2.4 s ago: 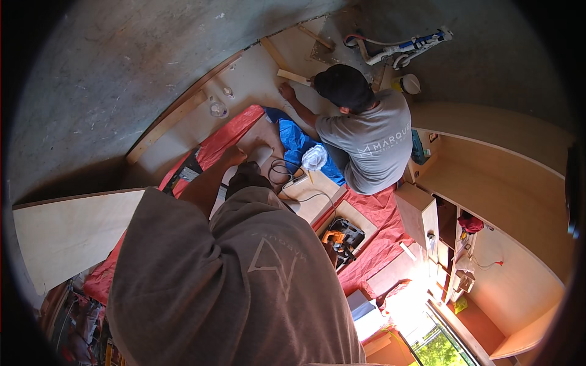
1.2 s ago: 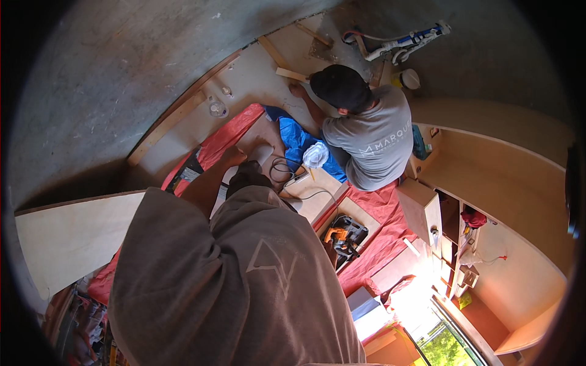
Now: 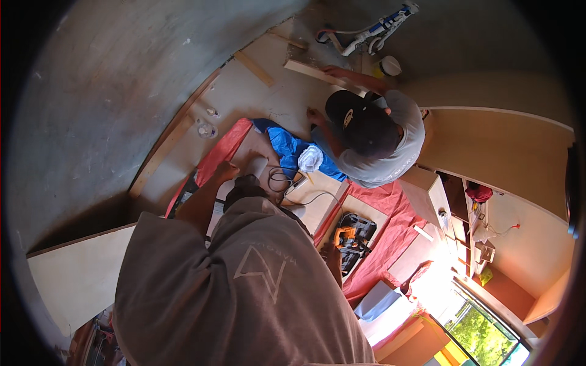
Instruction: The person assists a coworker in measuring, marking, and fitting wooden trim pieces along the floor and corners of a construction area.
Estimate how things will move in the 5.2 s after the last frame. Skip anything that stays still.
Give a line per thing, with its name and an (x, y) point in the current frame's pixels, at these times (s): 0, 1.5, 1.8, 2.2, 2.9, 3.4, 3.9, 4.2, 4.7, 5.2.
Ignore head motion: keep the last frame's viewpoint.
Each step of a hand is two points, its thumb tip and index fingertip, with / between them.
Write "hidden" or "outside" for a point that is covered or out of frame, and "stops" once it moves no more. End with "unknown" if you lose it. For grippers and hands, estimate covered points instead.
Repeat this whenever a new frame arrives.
left hand: (235, 170)/(233, 174) (236, 169)/(234, 170) (237, 170)/(235, 170) (237, 171)/(234, 168) (238, 172)/(237, 170) (239, 172)/(237, 171) (222, 179)/(221, 180) (216, 171)/(219, 173) (262, 144)/(258, 142) (301, 171)/(294, 166)
right hand: (333, 241)/(324, 244) (326, 245)/(317, 247) (326, 246)/(317, 248) (328, 245)/(319, 247) (329, 246)/(321, 247) (331, 243)/(323, 246) (331, 242)/(323, 244) (336, 244)/(329, 244) (293, 271)/(286, 272) (313, 266)/(309, 267)

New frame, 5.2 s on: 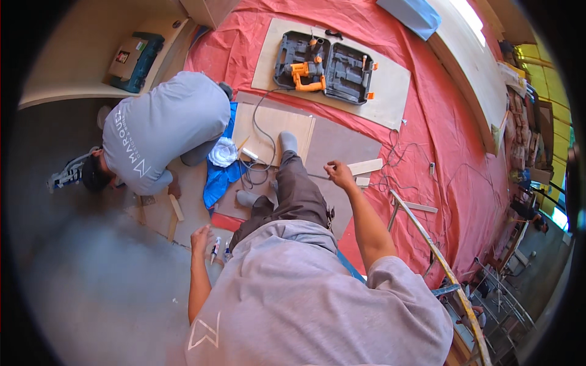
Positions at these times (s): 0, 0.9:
left hand: (208, 228)/(209, 227) (183, 251)/(183, 249)
right hand: (325, 168)/(329, 166) (285, 165)/(288, 170)

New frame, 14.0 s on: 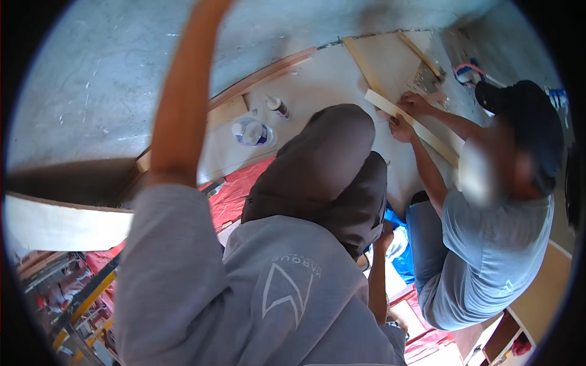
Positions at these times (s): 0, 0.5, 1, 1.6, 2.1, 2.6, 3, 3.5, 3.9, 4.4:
clear plastic water bottle with blue label: (252, 133) (249, 144) (222, 147) (219, 142) (222, 142) stops
left hand: outside (248, 138)/(236, 124) (211, 140)/(203, 133) (206, 133)/(197, 127) (208, 130)/(199, 120) (210, 128)/(204, 117) (210, 127)/(204, 116) (207, 126)/(202, 116) (216, 126)/(207, 112) (213, 128)/(203, 117)
right hand: (381, 224)/(381, 221) (370, 254)/(369, 252) (358, 252)/(356, 251) (358, 251)/(356, 250) (356, 248)/(356, 246) (355, 247)/(354, 246) (354, 246)/(353, 246) (354, 247)/(354, 246) (358, 252)/(355, 251) (355, 254)/(354, 252)

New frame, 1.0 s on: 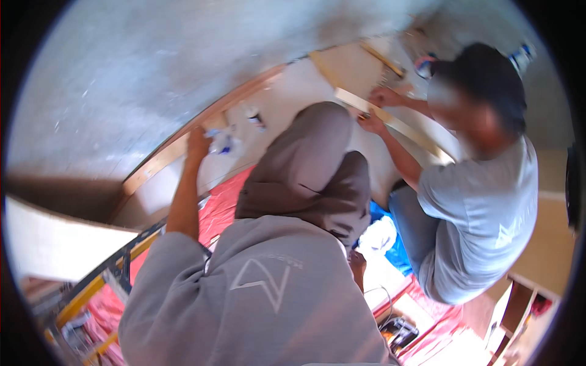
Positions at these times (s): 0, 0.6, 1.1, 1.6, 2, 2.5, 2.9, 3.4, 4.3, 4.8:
left hand: (210, 139)/(203, 131) (205, 134)/(197, 128) (207, 132)/(200, 122) (210, 130)/(204, 119) (209, 129)/(204, 118) (207, 128)/(202, 118) (214, 128)/(207, 116) (212, 129)/(204, 119) (207, 133)/(199, 124) (205, 132)/(197, 122)

